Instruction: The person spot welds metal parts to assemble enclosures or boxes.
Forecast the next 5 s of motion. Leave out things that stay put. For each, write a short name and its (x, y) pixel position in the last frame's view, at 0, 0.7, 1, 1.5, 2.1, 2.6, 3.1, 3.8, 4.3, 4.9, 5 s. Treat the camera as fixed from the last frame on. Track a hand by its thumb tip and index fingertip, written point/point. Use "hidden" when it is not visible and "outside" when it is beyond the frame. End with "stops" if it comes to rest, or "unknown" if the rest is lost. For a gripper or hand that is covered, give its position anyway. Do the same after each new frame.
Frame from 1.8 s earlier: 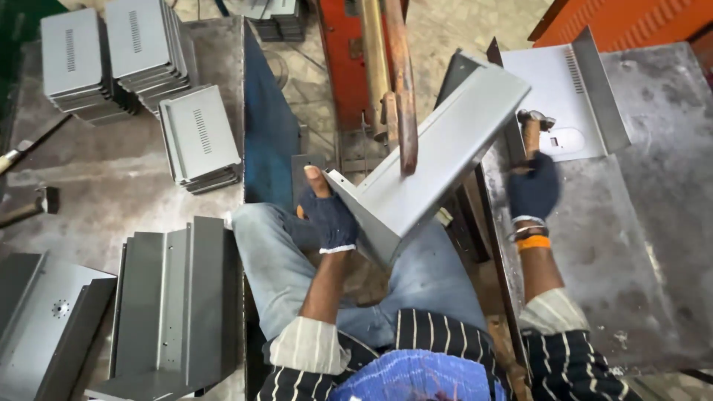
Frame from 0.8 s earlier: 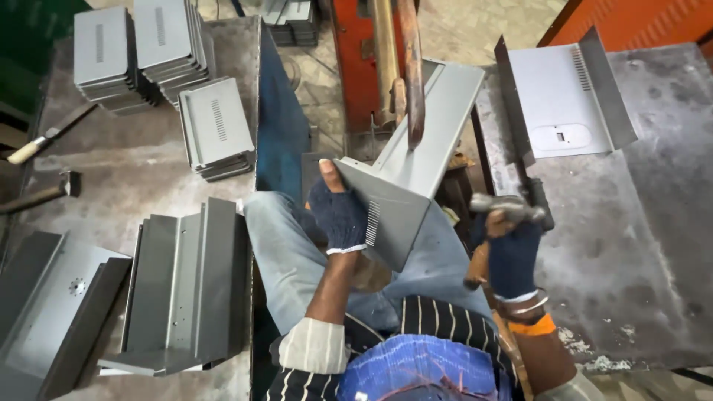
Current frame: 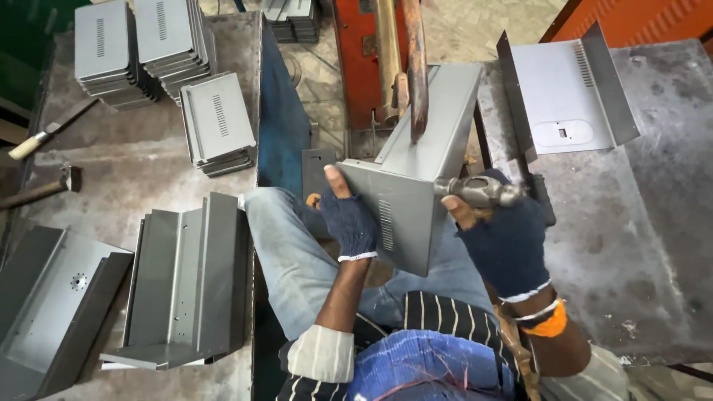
gray sheet-metal enclosure: (414, 167) (422, 141) (441, 152) (479, 129) (512, 106) (511, 107) (506, 93) (503, 98) (517, 113) (404, 184) (432, 193)
ball-peen hammer with wooden handle: (481, 212) (543, 113) stops
left hand: (330, 169)/(357, 197) (326, 154)/(348, 177) (328, 104)/(346, 122) (381, 148)/(375, 97) (401, 152)/(393, 95) (400, 152)/(391, 100) (400, 132)/(388, 90) (355, 96)/(391, 85) (354, 116)/(395, 102) (338, 196)/(333, 180) (341, 186)/(336, 187)
right hand: (443, 202)/(459, 193) (530, 127)/(541, 113) (573, 58)/(559, 58) (431, 113)/(447, 116) (441, 88)/(464, 107) (441, 103)/(462, 106) (435, 77)/(458, 91) (431, 80)/(453, 93) (433, 106)/(457, 121) (526, 143)/(503, 166) (541, 156)/(506, 165)

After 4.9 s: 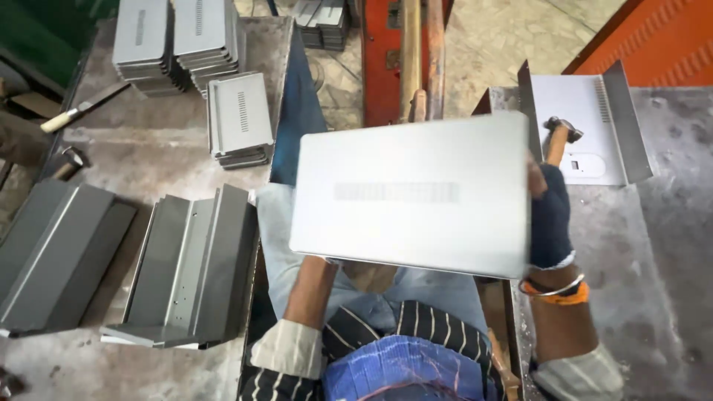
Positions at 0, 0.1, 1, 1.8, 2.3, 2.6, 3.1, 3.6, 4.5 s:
gray sheet-metal enclosure: (412, 195) (439, 207) (333, 114) (331, 108) (332, 114) (338, 99) (346, 103) (340, 117) (552, 301)
left hand: (347, 201)/(343, 184) (351, 191)/(346, 192) (386, 104)/(366, 113) (389, 98)/(372, 106) (388, 114)/(381, 111) (396, 88)/(382, 87) (406, 87)/(395, 84) (395, 105)/(381, 107) (637, 306)/(597, 320)
right hand: (535, 167)/(512, 187) (549, 181)/(514, 187) (427, 165)/(442, 119) (420, 166)/(442, 124) (428, 175)/(440, 130) (446, 136)/(449, 108) (459, 123)/(453, 106) (444, 145)/(444, 124) (662, 226)/(641, 241)

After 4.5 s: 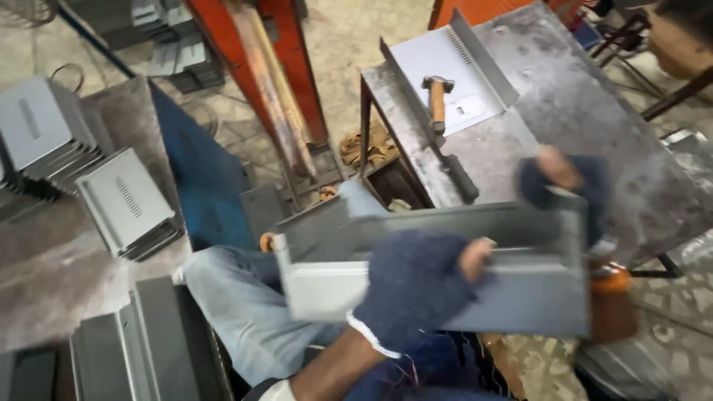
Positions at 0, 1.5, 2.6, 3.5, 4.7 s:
gray sheet-metal enclosure: (435, 267) (523, 161) stops
metal file with black handle: (446, 159) (433, 115) (290, 241) (272, 219) (434, 147)
left hand: (489, 247)/(473, 269) (411, 223)/(412, 244) (262, 147)/(285, 144) (251, 108)/(270, 100) (374, 205)/(383, 213)
right hand: (518, 150)/(510, 168) (449, 177)/(442, 170) (328, 273)/(317, 287) (310, 226)/(303, 245) (441, 162)/(447, 155)

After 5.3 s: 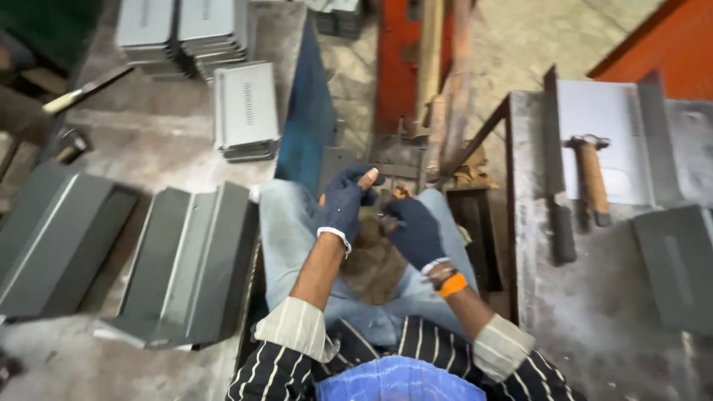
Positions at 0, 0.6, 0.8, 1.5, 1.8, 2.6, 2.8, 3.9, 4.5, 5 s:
gray sheet-metal enclosure: (187, 267) (180, 271) (192, 265) hidden (553, 157) (502, 151) (495, 139) (490, 141) (490, 153) (487, 149)
vented gray metal end plate: (246, 105) (246, 105) (246, 105) (246, 105) (246, 105) (246, 105) (246, 105) (297, 158) (381, 190) (382, 177)
left hand: (374, 173)/(372, 167) (227, 249)/(202, 244) (242, 240)/(218, 231) (321, 221)/(275, 172) (458, 243)/(442, 190) (384, 198)/(403, 204) (320, 135)/(310, 131) (315, 175)/(339, 167) (365, 200)/(392, 210) (370, 183)/(401, 194)
right hand: (394, 221)/(390, 209) (308, 249)/(305, 241) (293, 255)/(282, 226) (290, 230)/(379, 136) (578, 226)/(555, 186) (466, 219)/(463, 202) (469, 213)/(467, 197) stops

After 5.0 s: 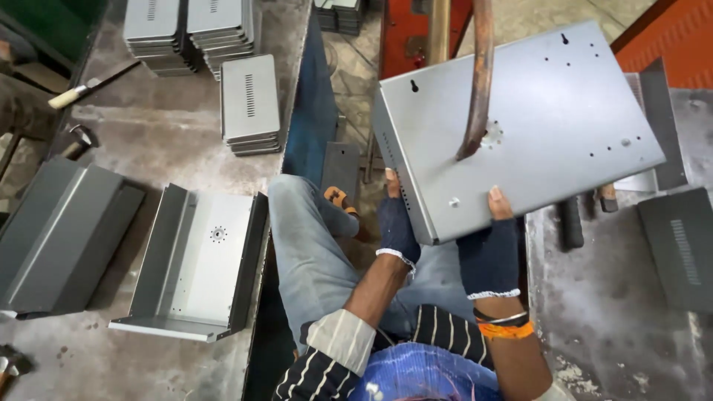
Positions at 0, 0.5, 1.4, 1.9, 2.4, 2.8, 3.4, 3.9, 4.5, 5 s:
gray sheet-metal enclosure: (518, 134) (523, 125) (543, 78) (546, 79) (550, 85) (520, 135) (529, 118) (527, 110) (529, 109) (547, 97)
vented gray metal end plate: (399, 167) (403, 167) (424, 103) (423, 102) (422, 110) (436, 218) (497, 210) (491, 199) (507, 207) (536, 194)
left hand: (388, 173)/(418, 184) (440, 238)/(395, 169) (456, 187)/(413, 115) (455, 188)/(415, 112) (448, 197)/(416, 128) (370, 141)/(379, 115) (425, 157)/(438, 130) (421, 155)/(436, 134) (422, 163)/(433, 146) (464, 176)/(460, 135)
right hand: (497, 196)/(489, 180) (502, 188)/(490, 173) (519, 134)/(504, 119) (518, 140)/(504, 124) (518, 154)/(508, 139) (541, 194)/(524, 181) (598, 158)/(580, 158) (593, 154)/(573, 150) (591, 160)/(581, 140) (629, 128)/(596, 118)

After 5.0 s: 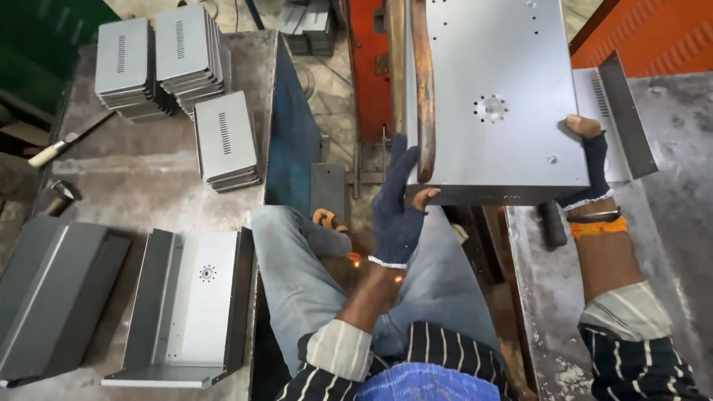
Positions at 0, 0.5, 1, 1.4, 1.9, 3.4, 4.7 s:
ball-peen hammer with wooden handle: (564, 169) (564, 169) (564, 169) (564, 169) (564, 169) (571, 152) (478, 260)
gray sheet-metal enclosure: (492, 102) (492, 108) (447, 111) (421, 116) (390, 110) (429, 189) (417, 200)
vented gray metal end plate: (496, 196) (496, 204) (442, 210) (410, 211) (375, 201) (396, 232) (392, 248)
left hand: (427, 187)/(415, 150) (428, 196)/(390, 156) (376, 205)/(358, 168) (349, 205)/(336, 175) (312, 183)/(304, 164) (383, 166)/(376, 183) (366, 176)/(366, 206)
right hand: (575, 120)/(545, 114) (567, 127)/(537, 115) (519, 149)/(503, 140) (505, 142)/(477, 134) (453, 148)/(437, 141) (568, 169)/(589, 160) (456, 267)/(465, 264)

